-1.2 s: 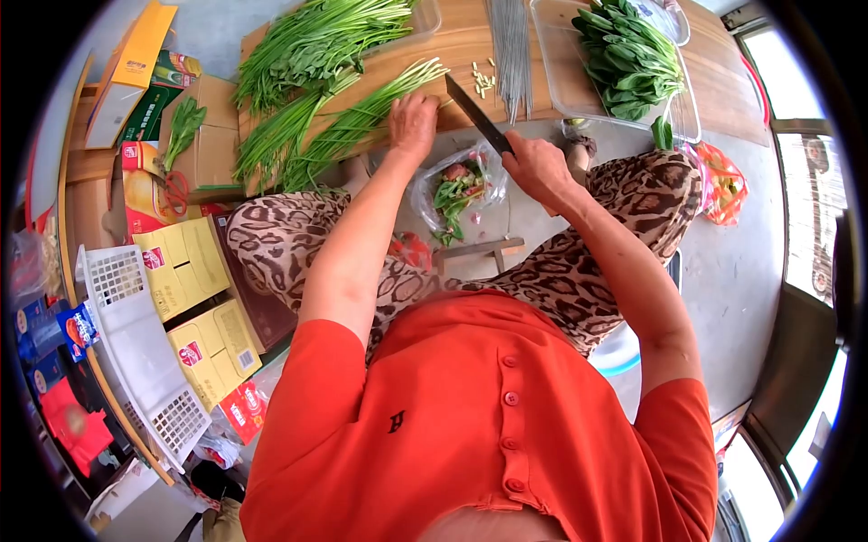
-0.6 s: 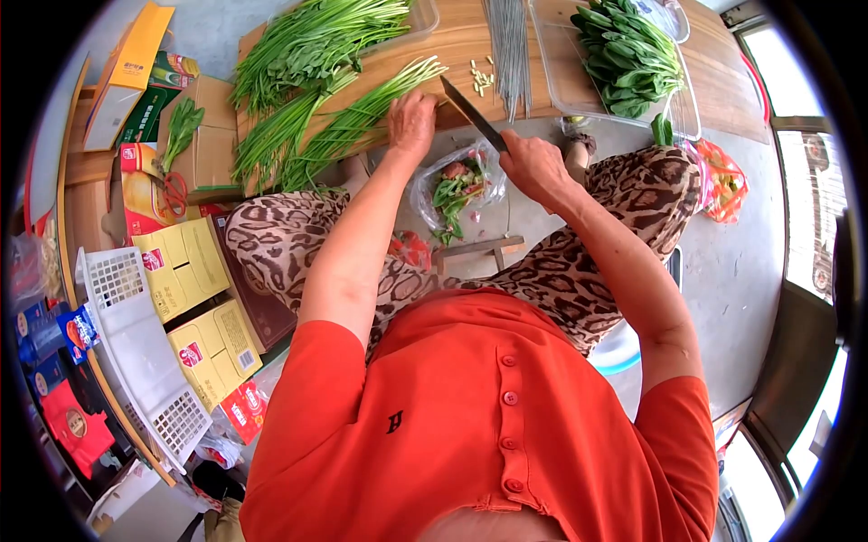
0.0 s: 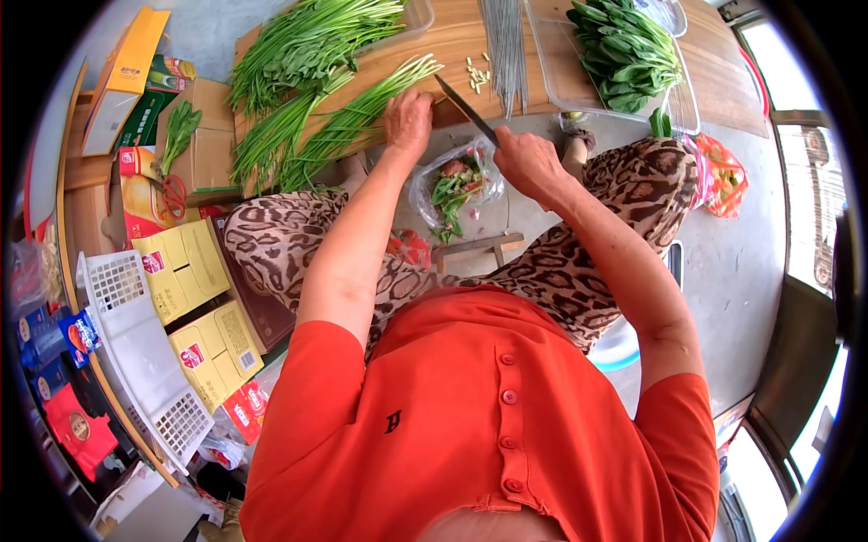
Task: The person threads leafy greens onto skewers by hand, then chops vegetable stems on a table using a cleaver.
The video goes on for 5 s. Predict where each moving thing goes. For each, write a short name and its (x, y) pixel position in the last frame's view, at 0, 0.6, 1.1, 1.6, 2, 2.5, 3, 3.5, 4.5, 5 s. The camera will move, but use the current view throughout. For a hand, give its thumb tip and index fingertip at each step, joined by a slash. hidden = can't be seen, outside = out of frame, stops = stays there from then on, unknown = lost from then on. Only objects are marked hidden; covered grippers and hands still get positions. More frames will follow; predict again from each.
dark-bladed cleaver: (471, 114) (485, 99) (483, 96) (470, 106) (467, 105) (487, 94) (482, 93) (470, 107) (479, 101) (470, 100)
left hand: (427, 106)/(430, 102) (417, 92)/(410, 82) (418, 93)/(419, 85) (421, 106)/(423, 95) (423, 104)/(421, 96) (416, 84)/(408, 75) (420, 91)/(415, 81) (427, 105)/(422, 98) (421, 90)/(415, 85) (430, 94)/(422, 87)
right hand: (498, 150)/(507, 145) (507, 134)/(513, 131) (508, 135)/(512, 131) (499, 141)/(504, 135) (501, 139)/(502, 136) (509, 132)/(513, 128) (510, 130)/(511, 127) (499, 140)/(503, 134) (502, 138)/(506, 134) (498, 132)/(503, 129)

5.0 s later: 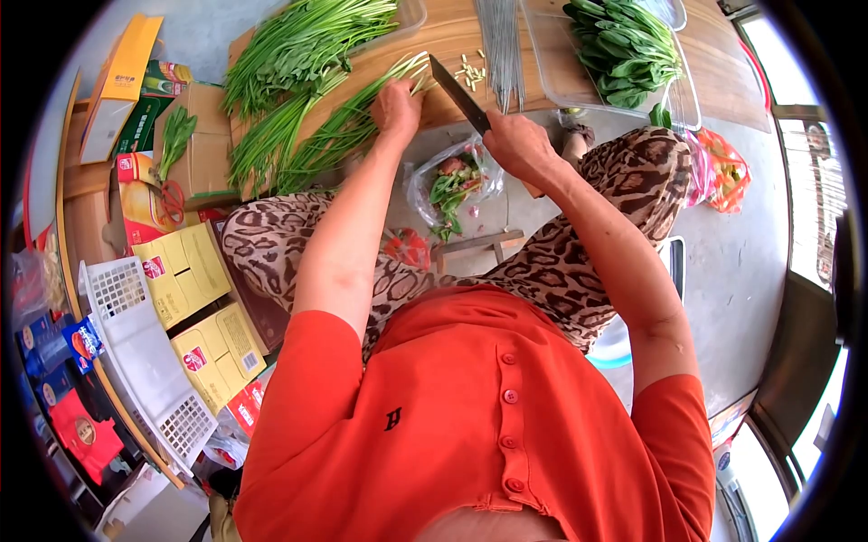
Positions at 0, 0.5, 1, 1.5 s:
left hand: (424, 93)/(415, 86) (423, 95)/(416, 88) (403, 87)/(397, 80) (411, 90)/(403, 84)

